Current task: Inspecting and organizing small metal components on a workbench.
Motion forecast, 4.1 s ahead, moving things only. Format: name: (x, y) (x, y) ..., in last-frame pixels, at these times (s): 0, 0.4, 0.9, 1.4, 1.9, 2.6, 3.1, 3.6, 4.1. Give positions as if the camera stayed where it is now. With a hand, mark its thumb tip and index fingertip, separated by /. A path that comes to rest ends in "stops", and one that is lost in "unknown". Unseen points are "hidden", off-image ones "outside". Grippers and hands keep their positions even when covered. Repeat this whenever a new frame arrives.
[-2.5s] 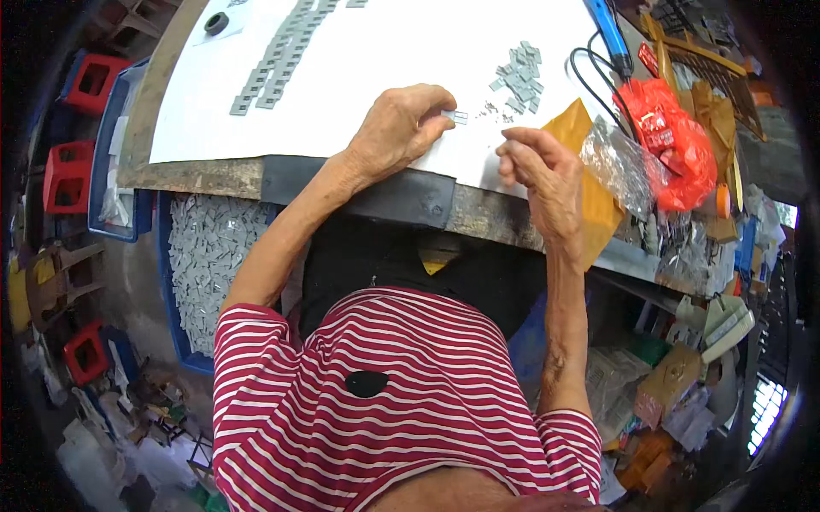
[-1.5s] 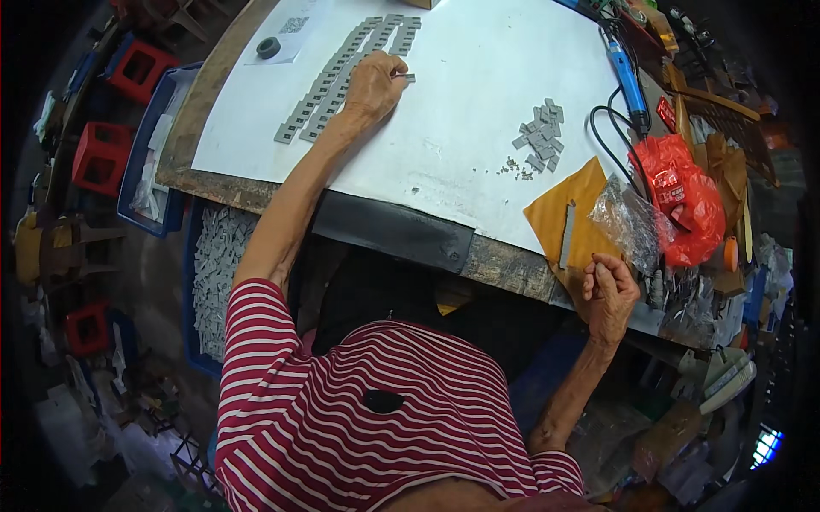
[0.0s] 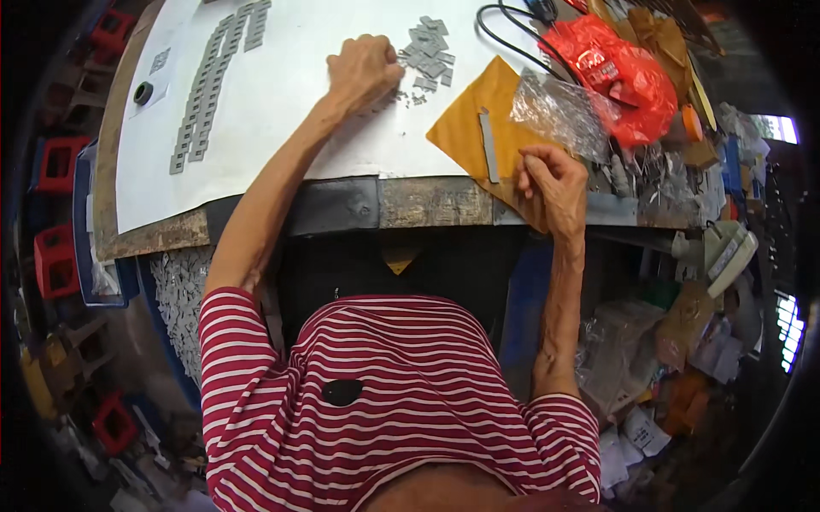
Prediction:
small gray metal plate: (401, 61) (387, 71) (347, 92) (342, 115) (368, 131) (401, 146) (417, 158) (425, 163) (421, 164)
tiny metal clip: hidden hidden hidden hidden (508, 109) (502, 109) (498, 125) (466, 142) (439, 160)
left hand: (393, 70)/(388, 65) (380, 73)/(378, 70) (344, 95)/(345, 88) (342, 119)/(341, 113) (365, 133)/(366, 127) (398, 146)/(402, 141) (412, 156)/(417, 151) (420, 161)/(423, 158) (416, 172)/(420, 156)
right hand: (530, 157)/(521, 153) (504, 114)/(502, 112) (498, 115)/(496, 112) (497, 113)/(501, 114) (510, 112)/(512, 113) (507, 109)/(503, 106) (506, 124)/(502, 122) (477, 139)/(471, 140) (449, 159)/(445, 154)

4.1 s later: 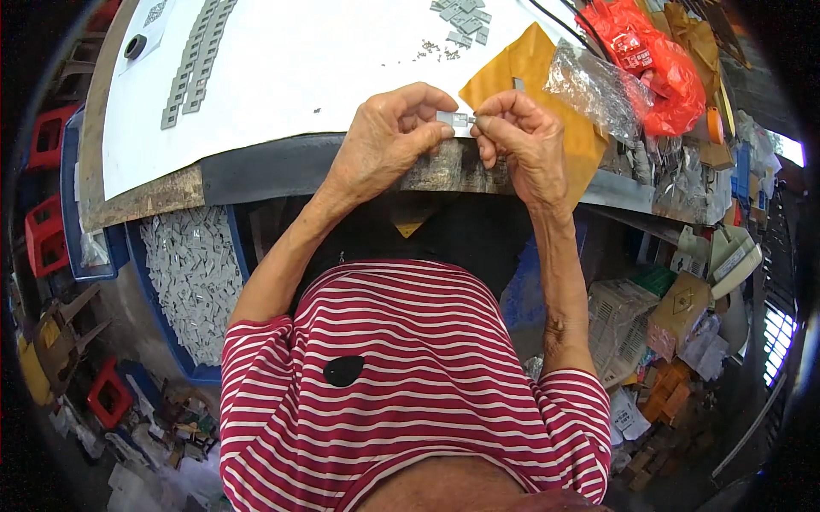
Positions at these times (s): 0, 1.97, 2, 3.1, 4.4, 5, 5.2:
small gray metal plate: (452, 123) (446, 116) (446, 116) (435, 117) (284, 15) (266, 8) (265, 1)
tiny metal clip: (471, 120) (457, 110) (457, 110) (446, 109) hidden hidden hidden
left hand: (446, 130)/(451, 114) (445, 123)/(448, 103) (445, 122)/(448, 103) (439, 125)/(436, 106) (293, 22)/(290, 15) (275, 15)/(272, 7) (271, 9)/(271, 0)
right hand: (483, 120)/(479, 114) (464, 110)/(467, 106) (464, 109)/(466, 105) (454, 111)/(453, 103) (521, 128)/(506, 114) (552, 150)/(539, 137) (554, 147)/(543, 136)

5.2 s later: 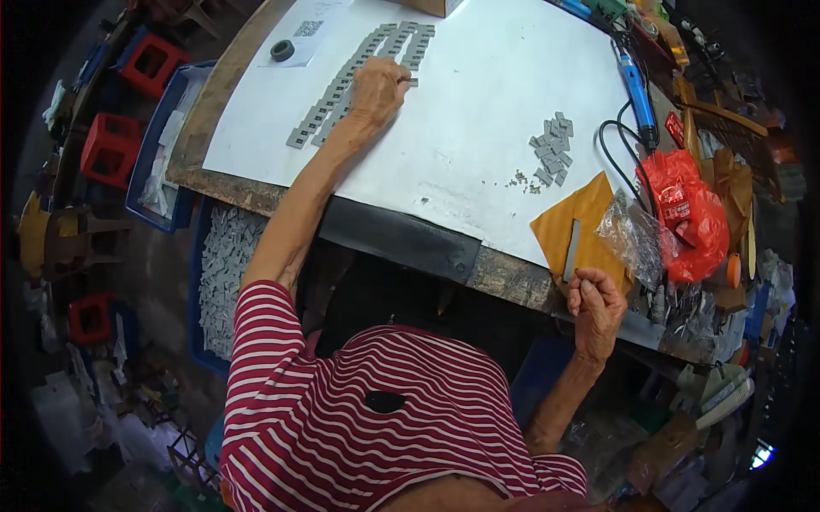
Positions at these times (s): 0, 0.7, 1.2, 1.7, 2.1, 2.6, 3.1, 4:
small gray metal plate: hidden hidden (540, 129) (542, 134) (511, 166) (492, 195) (517, 213) (535, 229)
tiny metal clip: hidden hidden hidden hidden hidden hidden (584, 215) (570, 237)
left hand: (407, 86)/(409, 78) (420, 81)/(425, 76) (541, 138)/(530, 127) (545, 141)/(530, 134) (511, 173)/(502, 167) (492, 197)/(488, 194) (518, 214)/(514, 211) (531, 234)/(537, 221)
right hand: (587, 282)/(582, 271) (599, 273)/(592, 263) (596, 247)/(591, 240) (587, 224)/(587, 219) (582, 222)/(585, 219) (582, 220)/(584, 217) (590, 217)/(591, 216) (576, 237)/(572, 240)

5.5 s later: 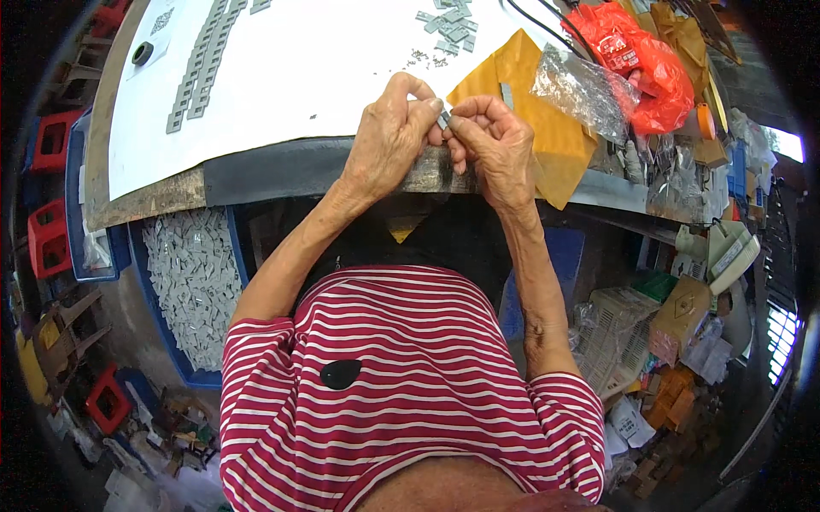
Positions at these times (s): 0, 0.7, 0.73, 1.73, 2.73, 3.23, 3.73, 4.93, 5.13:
small gray metal plate: (442, 116) (448, 130) (449, 130) (429, 115) (289, 48) (257, 17) stops
left hand: (433, 102)/(428, 108) (441, 129)/(446, 111) (441, 131)/(448, 113) (424, 124)/(422, 108) (291, 58)/(289, 51) (265, 23)/(258, 18) (261, 21)/(256, 14) (389, 10)/(397, 3) (412, 14)/(418, 9)
right hand: (455, 117)/(452, 113) (462, 125)/(457, 126) (462, 126)/(458, 128) (448, 108)/(441, 109) (515, 84)/(515, 82) stops

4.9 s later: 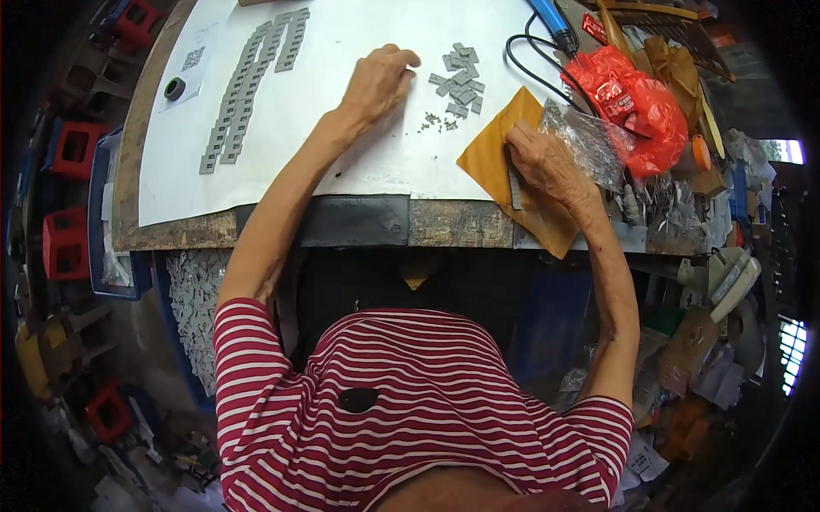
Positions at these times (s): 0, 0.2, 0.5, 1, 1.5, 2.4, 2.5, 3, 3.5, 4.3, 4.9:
small gray metal plate: (437, 79) (437, 79) (425, 77) (413, 76) (462, 153) (453, 173) (443, 166) (446, 174) (447, 186) (443, 193) (449, 200)
tiny metal clip: hidden hidden (525, 132) (524, 152) (490, 173) (463, 175) (465, 177) (462, 185) (459, 190) (450, 195) (457, 199)
left hand: (406, 72)/(413, 64) (426, 75)/(432, 69) (423, 79)/(423, 70) (406, 83)/(402, 79) (456, 164)/(459, 147) (453, 180)/(459, 167) (449, 173)/(453, 167) (439, 171)/(447, 169) (442, 188)/(452, 175) (438, 194)/(446, 186) (440, 201)/(450, 191)
right hand: (518, 146)/(519, 142) (517, 145)/(519, 140) (528, 139)/(527, 139) (532, 152)/(525, 151) (500, 171)/(494, 171) (472, 174)/(469, 171) (474, 175)/(470, 171) (472, 182)/(468, 177) (467, 190)/(464, 184) (456, 194)/(455, 189) (462, 196)/(462, 198)

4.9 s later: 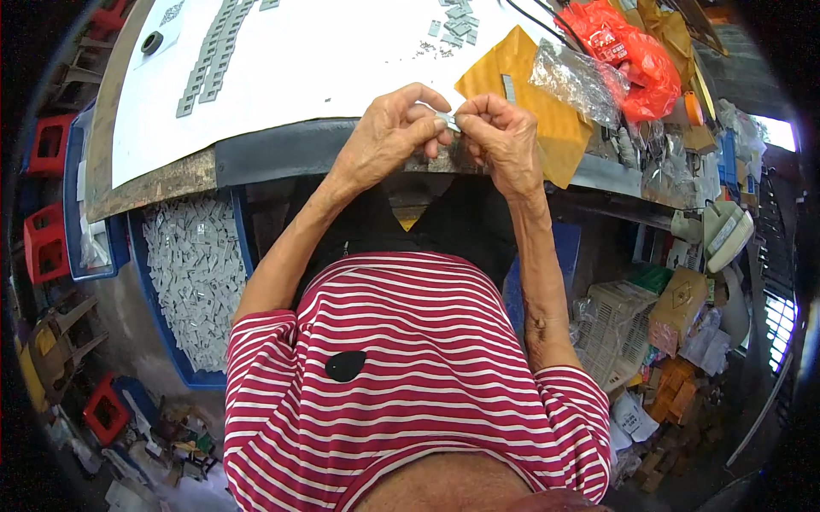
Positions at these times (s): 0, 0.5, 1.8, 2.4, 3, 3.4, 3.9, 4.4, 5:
small gray metal plate: (447, 120) (451, 123) (385, 94) (380, 88) (296, 20) (274, 22) (271, 19) (277, 16) hidden
left hand: (439, 120)/(448, 112) (442, 131)/(441, 117) (380, 103)/(377, 85) (360, 103)/(356, 88) (282, 33)/(276, 28) (272, 27)/(266, 20) (265, 22)/(264, 14) (268, 17)/(266, 5) (275, 11)/outside
right hand: (461, 117)/(460, 120) (472, 116)/(462, 117) (526, 79)/(522, 77) (501, 74)/(501, 72) (504, 78)/(504, 76) (512, 81)/(512, 78) (518, 76)/(518, 71) (539, 94)/(538, 87) (542, 83)/(536, 88)

